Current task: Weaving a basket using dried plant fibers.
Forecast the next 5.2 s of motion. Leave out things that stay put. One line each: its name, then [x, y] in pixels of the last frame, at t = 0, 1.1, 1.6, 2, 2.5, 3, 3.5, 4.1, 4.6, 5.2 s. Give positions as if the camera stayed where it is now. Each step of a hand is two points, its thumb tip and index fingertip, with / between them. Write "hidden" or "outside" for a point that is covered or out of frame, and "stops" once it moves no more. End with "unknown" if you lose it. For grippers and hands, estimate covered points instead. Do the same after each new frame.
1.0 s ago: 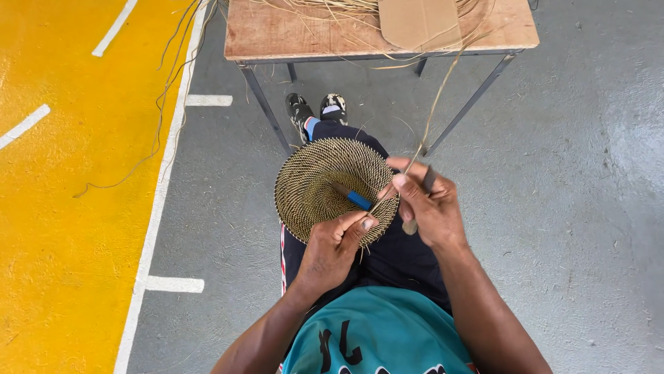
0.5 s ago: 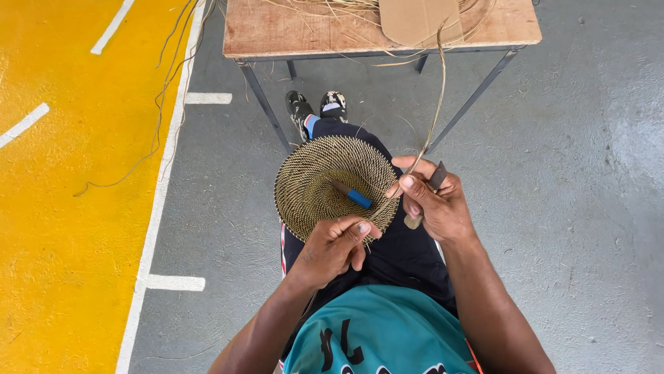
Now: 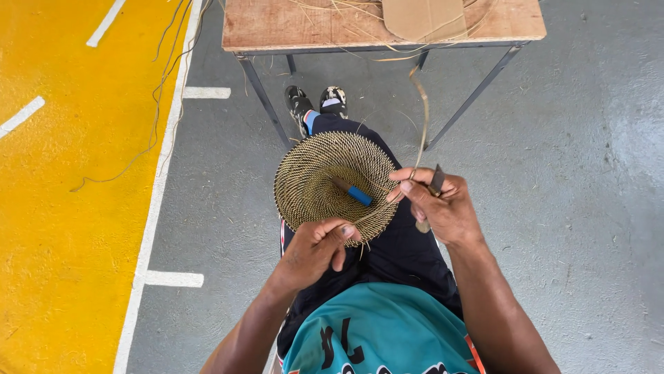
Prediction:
round woven basket: [336, 188] [336, 188] [336, 188] [336, 188] [336, 188] [336, 188] [336, 188] [342, 199] [348, 235] [341, 237]
long dried fiber strand: [384, 204] [403, 242] [407, 236] [401, 230] [407, 229] [403, 224] [398, 224] [287, 157] [232, 201] [327, 154]
small metal knife: [432, 193] [439, 237] [442, 226] [451, 216] [462, 212] [461, 200] [418, 233] [409, 224] [377, 175] [388, 154]
left hand: [350, 227]/[361, 242] [389, 257]/[397, 271] [392, 250]/[391, 259] [380, 249]/[383, 257] [376, 249]/[382, 263] [376, 251]/[384, 266] [376, 246]/[379, 256] [283, 165]/[284, 167] [234, 224]/[244, 205] [291, 169]/[299, 165]
right hand: [406, 183]/[396, 176] [414, 237]/[406, 232] [423, 224]/[410, 207] [429, 207]/[418, 194] [442, 201]/[433, 188] [444, 188]/[434, 176] [392, 232]/[383, 220] [394, 223]/[402, 222] [361, 183]/[358, 170] [365, 152]/[360, 141]

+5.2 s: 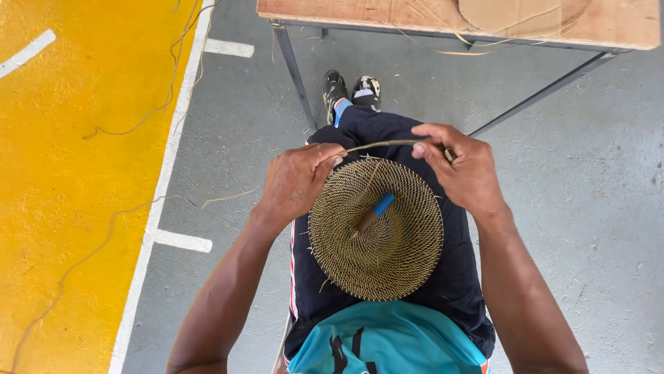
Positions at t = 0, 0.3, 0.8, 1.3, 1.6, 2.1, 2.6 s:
long dried fiber strand: [376, 144] [375, 138] [346, 144] [379, 143] [405, 139] [423, 152] [419, 162]
small metal knife: [447, 154] [447, 160] [410, 158] [441, 166] [463, 172] [426, 158] [434, 160]
left hand: [333, 158]/[341, 153] [335, 153]/[345, 146] [320, 148]/[320, 149] [363, 148]/[364, 146] [391, 147]/[391, 149] [405, 163]/[405, 168] [403, 175]/[405, 176]
right hand: [420, 148]/[416, 134] [419, 153]/[418, 145] [384, 156]/[385, 153] [466, 146]/[450, 143] [436, 162]/[427, 158] [421, 164]/[436, 138] [435, 165]/[450, 141]

